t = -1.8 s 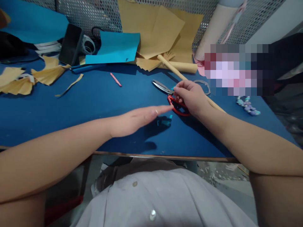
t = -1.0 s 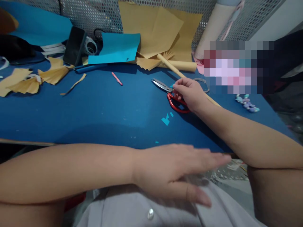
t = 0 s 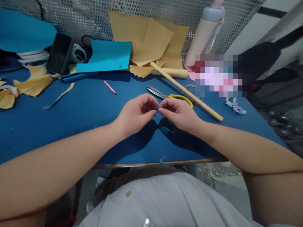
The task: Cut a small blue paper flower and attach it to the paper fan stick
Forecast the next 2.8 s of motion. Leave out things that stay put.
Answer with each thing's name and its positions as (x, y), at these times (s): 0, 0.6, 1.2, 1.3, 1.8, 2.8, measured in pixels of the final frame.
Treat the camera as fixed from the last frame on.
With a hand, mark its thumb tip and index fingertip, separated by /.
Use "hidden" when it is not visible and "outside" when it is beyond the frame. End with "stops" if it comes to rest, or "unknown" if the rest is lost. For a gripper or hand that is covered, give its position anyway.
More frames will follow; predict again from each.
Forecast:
small blue paper flower: (157, 109) (146, 111) (150, 119) (150, 119) (147, 119) (147, 119)
left hand: (159, 113)/(158, 108) (143, 112)/(147, 109) (147, 121)/(152, 118) (146, 121)/(152, 118) (143, 102)/(145, 95) (143, 102)/(146, 96)
right hand: (155, 111)/(160, 113) (169, 122)/(168, 120) (174, 129)/(177, 131) (173, 129)/(174, 130) (169, 128)/(172, 131) (161, 159)/(160, 161)

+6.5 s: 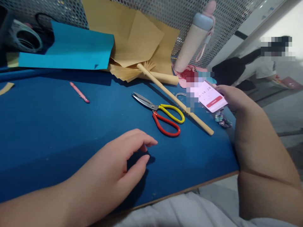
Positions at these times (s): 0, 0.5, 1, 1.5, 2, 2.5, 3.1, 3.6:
left hand: (146, 152)/(157, 146) (148, 156)/(159, 152) (149, 160)/(157, 167) (149, 160)/(157, 166) (149, 161)/(157, 167) (148, 162)/(155, 169) (161, 156)/(163, 154) (153, 186)/(159, 186)

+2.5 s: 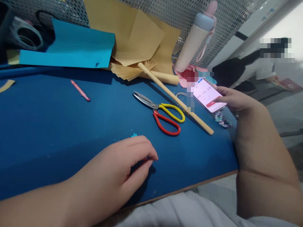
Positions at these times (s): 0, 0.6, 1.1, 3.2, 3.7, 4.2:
left hand: (148, 160)/(156, 167) (161, 154)/(164, 153) (153, 183)/(159, 183) (137, 141)/(131, 137) (137, 139)/(130, 137) (139, 140)/(131, 140)
right hand: (211, 102)/(205, 89) (212, 100)/(209, 89) (210, 98)/(209, 82) unknown

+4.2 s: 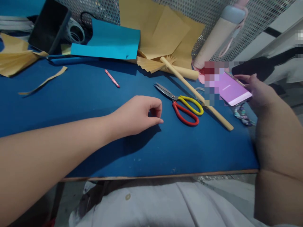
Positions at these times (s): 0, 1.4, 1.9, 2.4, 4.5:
left hand: (163, 121)/(156, 120) (157, 111)/(156, 113) (158, 118)/(156, 119) (159, 118)/(157, 119) (156, 112)/(155, 113)

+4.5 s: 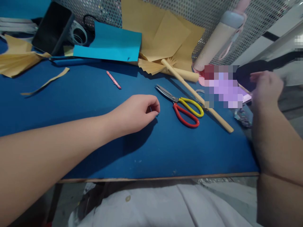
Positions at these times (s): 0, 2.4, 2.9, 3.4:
left hand: (157, 113)/(156, 114) (158, 122)/(159, 127) stops

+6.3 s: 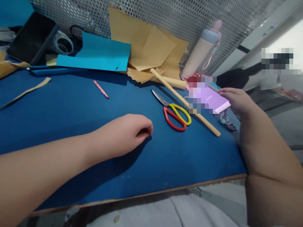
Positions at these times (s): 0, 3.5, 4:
left hand: (148, 133)/(148, 137) (145, 126)/(144, 128) (149, 133)/(149, 134)
right hand: (218, 95)/(215, 93) (231, 86)/(227, 86) (177, 123)/(174, 115)

